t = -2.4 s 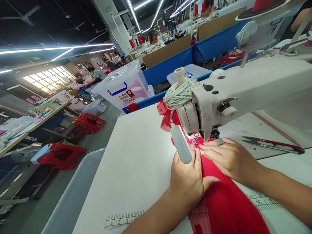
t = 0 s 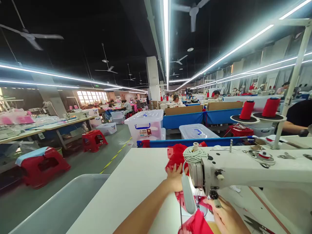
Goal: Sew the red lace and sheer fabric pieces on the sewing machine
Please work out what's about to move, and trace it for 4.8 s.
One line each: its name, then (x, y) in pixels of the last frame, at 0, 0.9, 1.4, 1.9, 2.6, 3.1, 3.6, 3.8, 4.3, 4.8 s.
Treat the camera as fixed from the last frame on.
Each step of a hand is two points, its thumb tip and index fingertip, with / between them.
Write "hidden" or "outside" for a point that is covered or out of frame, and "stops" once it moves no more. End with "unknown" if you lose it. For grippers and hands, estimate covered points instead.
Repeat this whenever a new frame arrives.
crumpled red sheer fabric piece: hidden (175, 172) (174, 171) (172, 169) (169, 166) stops
red lace and sheer fabric panels: (197, 221) outside outside outside outside outside outside outside outside outside
right hand: (217, 207)/(205, 207) (212, 206)/(208, 206) (212, 209)/(210, 209) (212, 209)/(209, 207) outside outside outside outside outside outside/(220, 227)

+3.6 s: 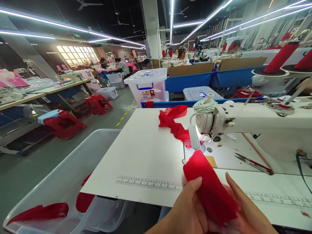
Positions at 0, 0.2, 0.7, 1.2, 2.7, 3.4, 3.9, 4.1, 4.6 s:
left hand: (202, 180)/(231, 197) (214, 192)/(235, 206) (213, 169)/(203, 170) unknown
right hand: (224, 172)/(209, 190) (215, 169)/(209, 171) (214, 181)/(208, 180) (211, 162)/(213, 157) (208, 163)/(204, 166) (207, 161)/(202, 157) (208, 159)/(203, 156) (207, 158)/(202, 157) (207, 158)/(203, 159)

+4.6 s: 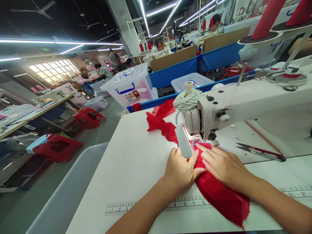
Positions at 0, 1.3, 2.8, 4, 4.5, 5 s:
red lace and sheer fabric panels: (218, 186) (217, 182) (217, 178) (217, 176) (215, 174) (216, 172)
left hand: (205, 168)/(197, 151) (213, 185)/(200, 158) (207, 177)/(198, 161) (212, 179)/(198, 156) (212, 181)/(198, 161) (192, 164)/(196, 169)
right hand: (206, 160)/(203, 160) (217, 162)/(202, 157) (220, 161)/(209, 166) (213, 156)/(208, 159) (223, 165)/(208, 169) (220, 162)/(214, 167)

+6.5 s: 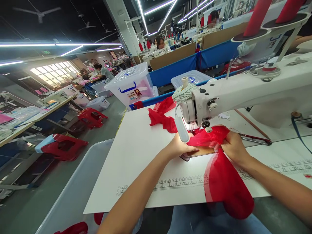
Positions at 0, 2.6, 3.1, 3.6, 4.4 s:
red lace and sheer fabric panels: (214, 146) (212, 153) stops
left hand: (200, 150)/(193, 144) (206, 166)/(199, 146) (209, 166)/(198, 144) (208, 164)/(197, 143) (211, 168)/(197, 143)

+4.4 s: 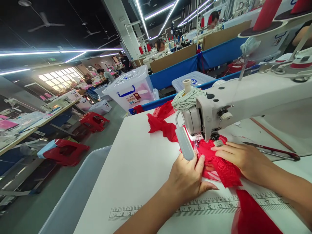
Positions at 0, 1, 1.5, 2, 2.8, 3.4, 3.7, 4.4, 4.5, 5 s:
red lace and sheer fabric panels: (221, 168) (218, 170) (218, 167) (219, 155) (211, 157) (214, 155) (214, 160) (218, 169) (218, 169) (216, 171)
left hand: (224, 193)/(204, 157) (221, 185)/(203, 158) (205, 172)/(201, 166) (197, 155)/(201, 158) (206, 166)/(201, 168) (199, 152)/(200, 158) (202, 155)/(199, 163) (199, 164)/(201, 169) (199, 163)/(200, 168) (216, 188)/(201, 172)
right hand: (229, 155)/(216, 158) (221, 158)/(216, 164) (220, 159)/(210, 162) (220, 156)/(220, 158) (214, 160)/(211, 159) (225, 148)/(216, 147) (220, 154)/(218, 155) (221, 159)/(216, 166) (220, 159)/(215, 166) (225, 161)/(214, 167)

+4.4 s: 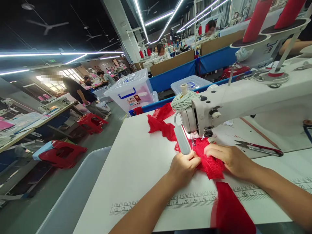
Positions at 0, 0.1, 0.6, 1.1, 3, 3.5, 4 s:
left hand: (196, 160)/(197, 165) (195, 160)/(197, 165) (210, 180)/(197, 168) (211, 184)/(198, 166) (212, 184)/(197, 166) (212, 184)/(200, 162) (211, 183)/(201, 160)
right hand: (215, 156)/(210, 162) (214, 156)/(210, 162) (218, 157)/(209, 163) (221, 160)/(207, 160) (213, 159)/(209, 164) (216, 155)/(212, 161) (223, 159)/(211, 160)

